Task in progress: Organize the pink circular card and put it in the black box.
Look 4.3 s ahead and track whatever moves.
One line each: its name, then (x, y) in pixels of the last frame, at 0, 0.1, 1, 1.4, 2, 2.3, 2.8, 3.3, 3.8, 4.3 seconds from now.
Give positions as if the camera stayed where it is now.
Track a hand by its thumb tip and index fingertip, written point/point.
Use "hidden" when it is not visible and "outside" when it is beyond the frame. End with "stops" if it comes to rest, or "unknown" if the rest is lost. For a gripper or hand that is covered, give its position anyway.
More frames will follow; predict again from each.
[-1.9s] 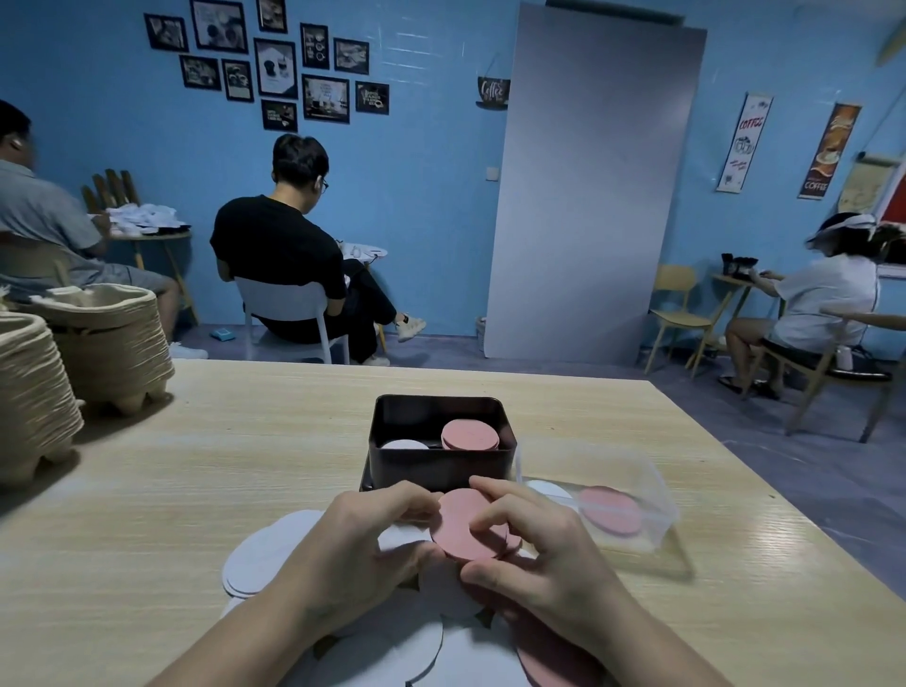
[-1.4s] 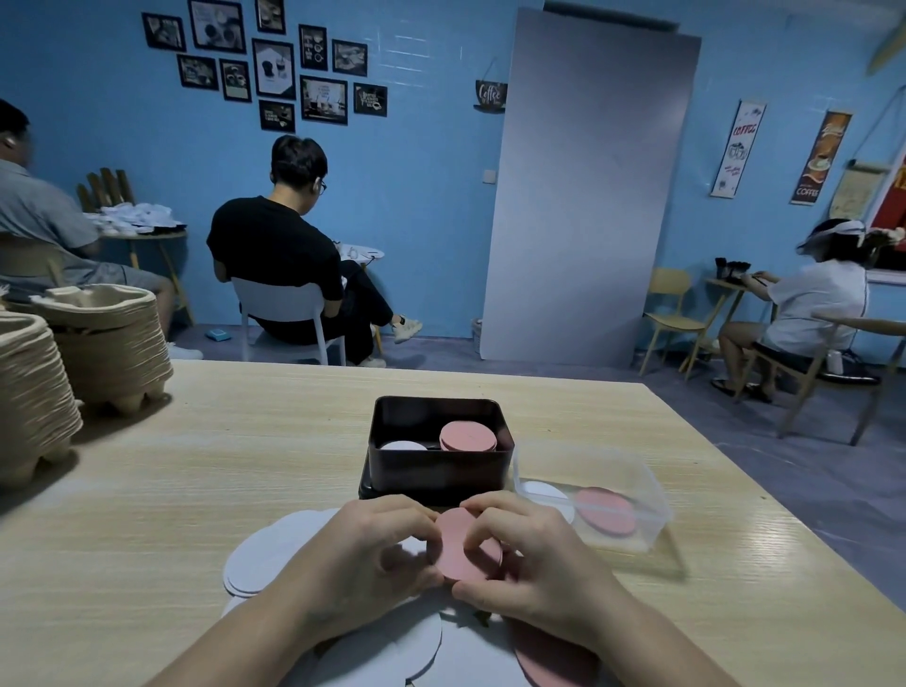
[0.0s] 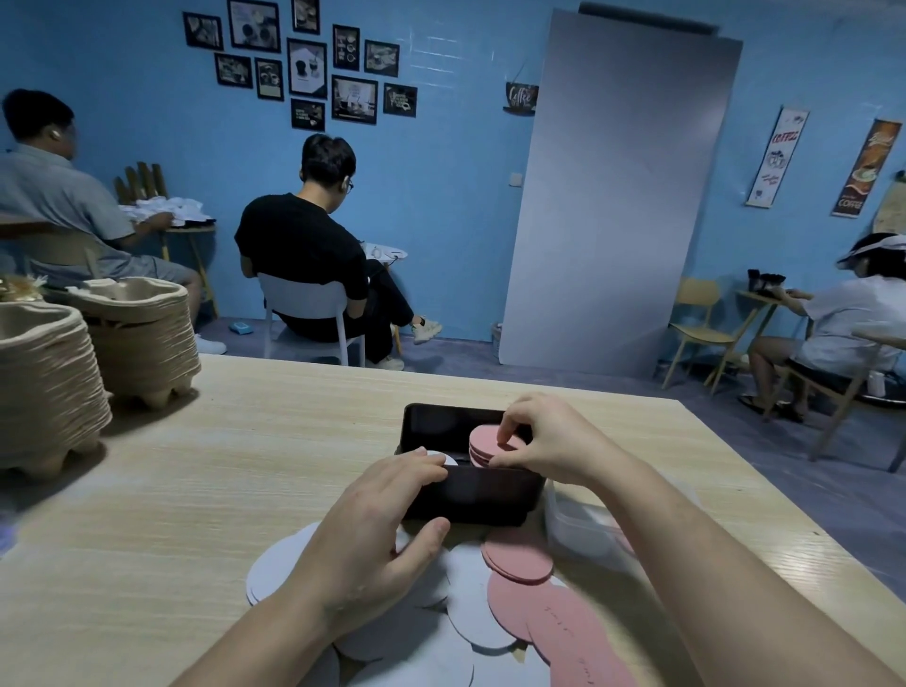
stack of pink circular cards: (587, 663) (587, 663) (587, 663) outside (612, 669) (617, 649) (618, 624) (585, 607) (578, 601) (566, 604)
pink circular card: (561, 620) (561, 620) (561, 620) (561, 620) (557, 624) (552, 629) (540, 579) (557, 577) hidden hidden
left hand: (442, 519)/(451, 475) (442, 521)/(450, 480) (511, 572)/(503, 585) (535, 610)/(554, 600) (552, 655)/(575, 595) (574, 673)/(575, 608) (548, 609)/(539, 572) (563, 610)/(552, 555) (569, 640)/(562, 578) (577, 656)/(558, 612)
right hand: (487, 463)/(501, 446) (487, 463)/(498, 442) (578, 625)/(584, 632) outside/(584, 653) outside/(612, 651) outside/(617, 629) (618, 651)/(629, 619) (577, 637)/(582, 575) (588, 649)/(596, 584) (569, 670)/(582, 612)

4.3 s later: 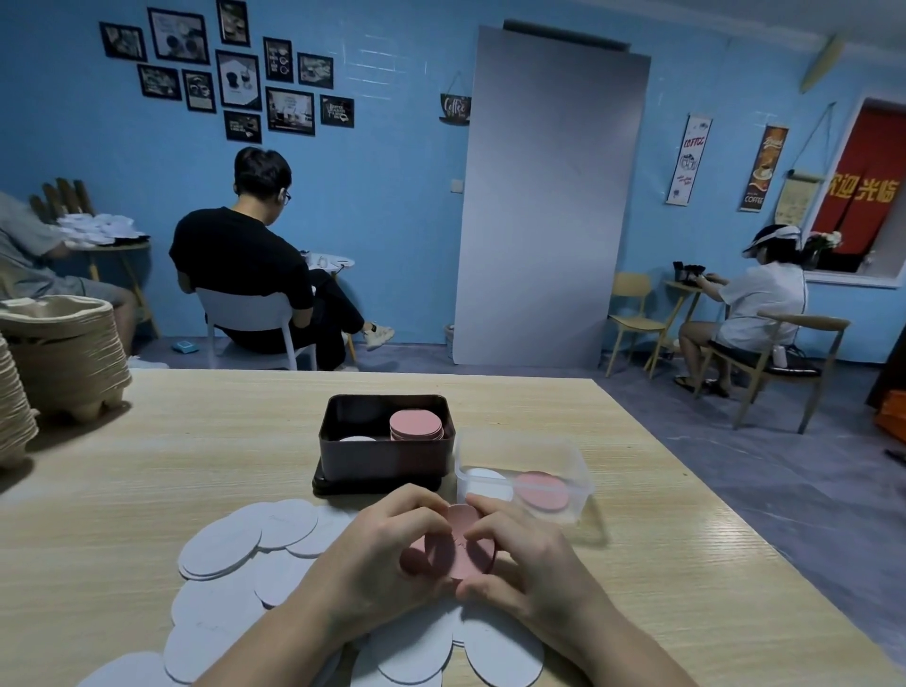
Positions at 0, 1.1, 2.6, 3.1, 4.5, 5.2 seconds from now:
stack of pink circular cards: (460, 543) (481, 537) (464, 539) (463, 540) (479, 544) (482, 543)
left hand: (463, 578)/(450, 547) (427, 542)/(427, 513) (449, 580)/(437, 545) (443, 573)/(431, 538) (440, 585)/(411, 529) (428, 569)/(407, 529)

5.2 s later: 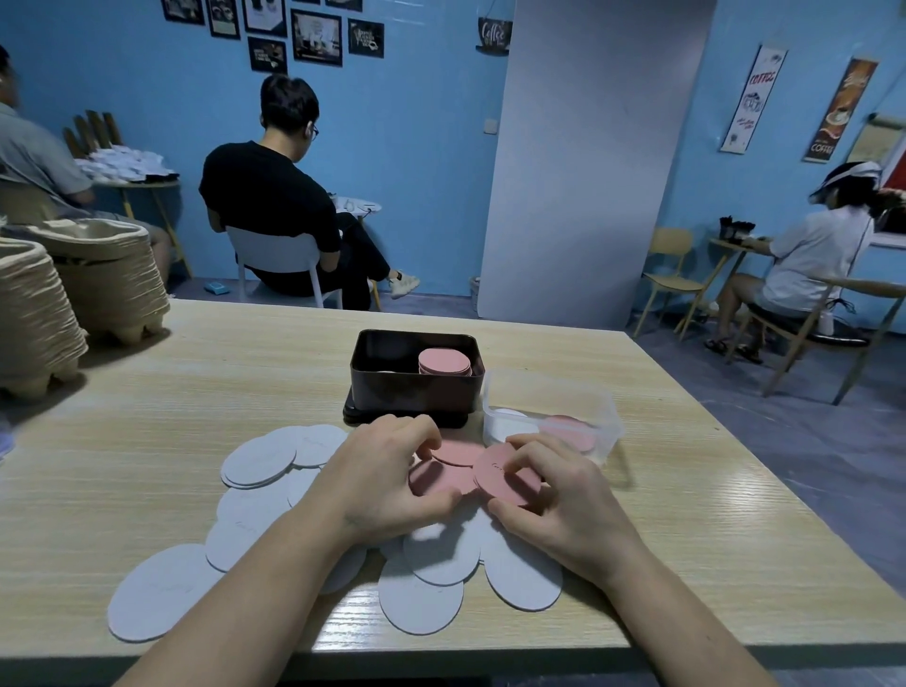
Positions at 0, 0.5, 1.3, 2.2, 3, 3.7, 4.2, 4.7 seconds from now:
stack of pink circular cards: (508, 475) (512, 478) (491, 468) (508, 473) (510, 473) (497, 468) (493, 472) (488, 480)
pink circular card: (442, 479) (459, 472) hidden hidden hidden hidden hidden hidden
left hand: (456, 493)/(436, 456) (462, 499)/(448, 457) (471, 490)/(459, 453) (455, 464)/(453, 459) (461, 478)/(446, 455) (473, 491)/(466, 463) (469, 506)/(470, 477) (479, 514)/(465, 489)

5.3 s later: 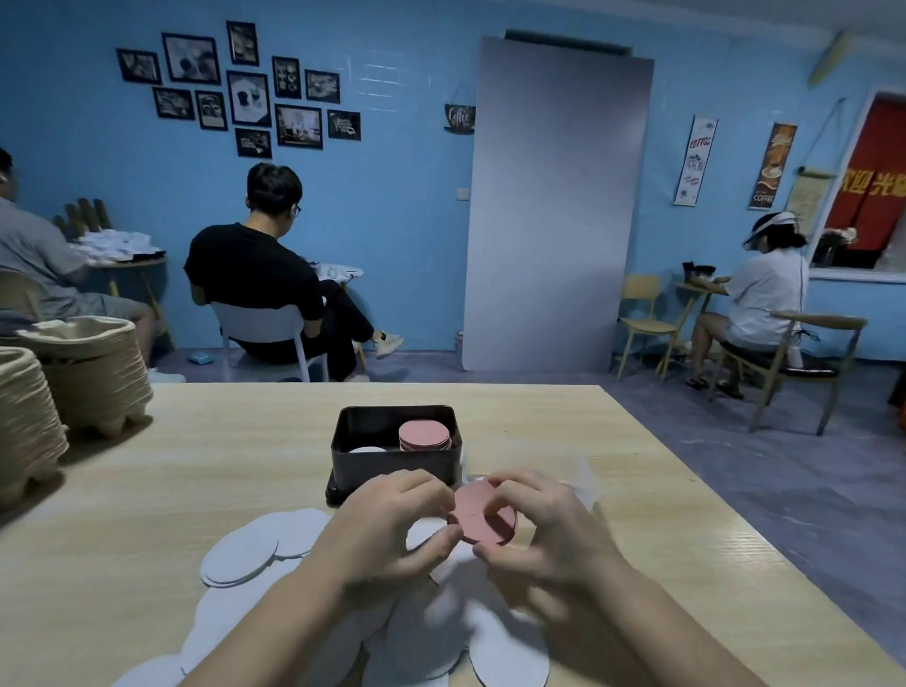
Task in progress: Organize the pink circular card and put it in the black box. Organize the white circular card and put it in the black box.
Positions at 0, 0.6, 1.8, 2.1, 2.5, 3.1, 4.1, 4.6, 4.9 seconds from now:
stack of pink circular cards: (483, 513) (434, 417) (399, 428) stops
stack of white circular cards: hidden hidden (322, 535) (322, 535) (293, 534) (294, 540) (283, 530) stops
white circular card: (239, 554) (239, 554) (239, 554) (239, 554) (234, 551) (237, 553) (278, 534) hidden hidden
left hand: (459, 530)/(453, 515) (308, 477)/(307, 472) (246, 523)/(247, 523) (245, 562)/(252, 529) (249, 569)/(251, 525) (246, 577)/(241, 524) (285, 568)/(276, 507) stops
right hand: (477, 550)/(494, 522) (433, 437)/(449, 425) (392, 448)/(403, 457) (314, 529)/(322, 520) (292, 563)/(296, 542) (287, 568)/(299, 525) (288, 564)/(289, 506) (293, 553)/(297, 504) (290, 564)/(290, 509)

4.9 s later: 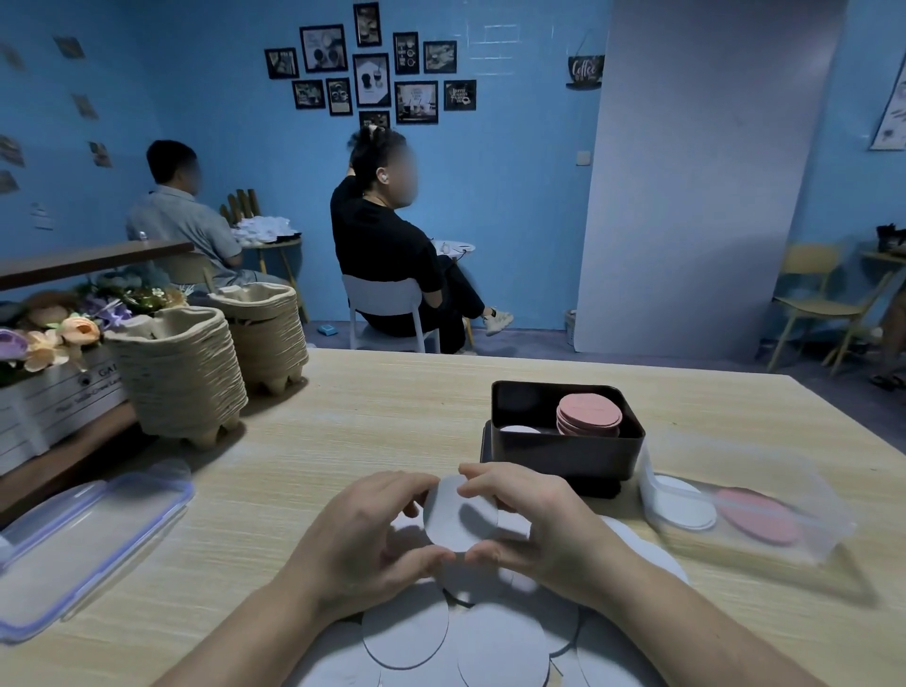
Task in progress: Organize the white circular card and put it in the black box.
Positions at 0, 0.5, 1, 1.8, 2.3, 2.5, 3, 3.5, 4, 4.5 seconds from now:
stack of white circular cards: (460, 513) (459, 518) (483, 504) (479, 523) (460, 512) (462, 507) (463, 515) (489, 509) stops
white circular card: hidden hidden (403, 523) (431, 516) (446, 509) (454, 506) hidden hidden hidden hidden
white circular card: hidden hidden hidden hidden hidden hidden hidden (427, 510) (424, 500) (450, 503)
left hand: (450, 554)/(442, 488) (451, 564)/(447, 481) (417, 552)/(411, 474) (445, 548)/(429, 487) (445, 553)/(432, 483) (438, 540)/(431, 494) (452, 552)/(440, 495) (430, 515)/(428, 470) (437, 521)/(426, 456) (458, 532)/(450, 472)
right hand: (464, 549)/(459, 488) (455, 565)/(451, 469) (482, 544)/(475, 462) (465, 557)/(453, 496) (467, 545)/(477, 519) (468, 546)/(484, 518) (466, 554)/(474, 517) (488, 549)/(497, 513) (493, 556)/(503, 520) (481, 550)/(474, 496)

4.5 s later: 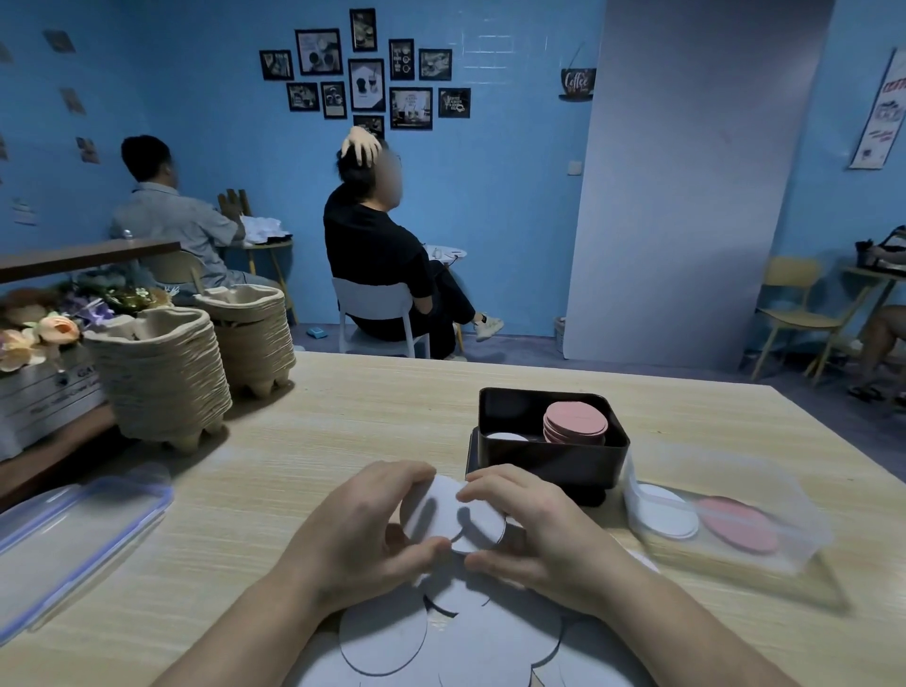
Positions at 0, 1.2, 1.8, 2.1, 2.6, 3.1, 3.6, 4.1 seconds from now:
stack of white circular cards: (477, 521) (466, 513) (499, 512) (517, 511) (522, 521) (519, 526) (504, 521) (489, 513)
white circular card: hidden hidden (465, 533) (465, 533) (465, 533) (452, 499) (475, 510) hidden
left hand: (442, 540)/(435, 479) (449, 544)/(445, 492) (439, 572)/(448, 522) (458, 570)/(462, 515) (463, 561)/(445, 531) (447, 528)/(436, 494) (470, 547)/(448, 515) (467, 543)/(457, 497)
right hand: (465, 558)/(459, 503) (461, 554)/(474, 515) (495, 551)/(507, 517) (515, 553)/(524, 515) (520, 559)/(530, 526) (515, 566)/(528, 532) (498, 559)/(503, 518) (495, 552)/(515, 523)

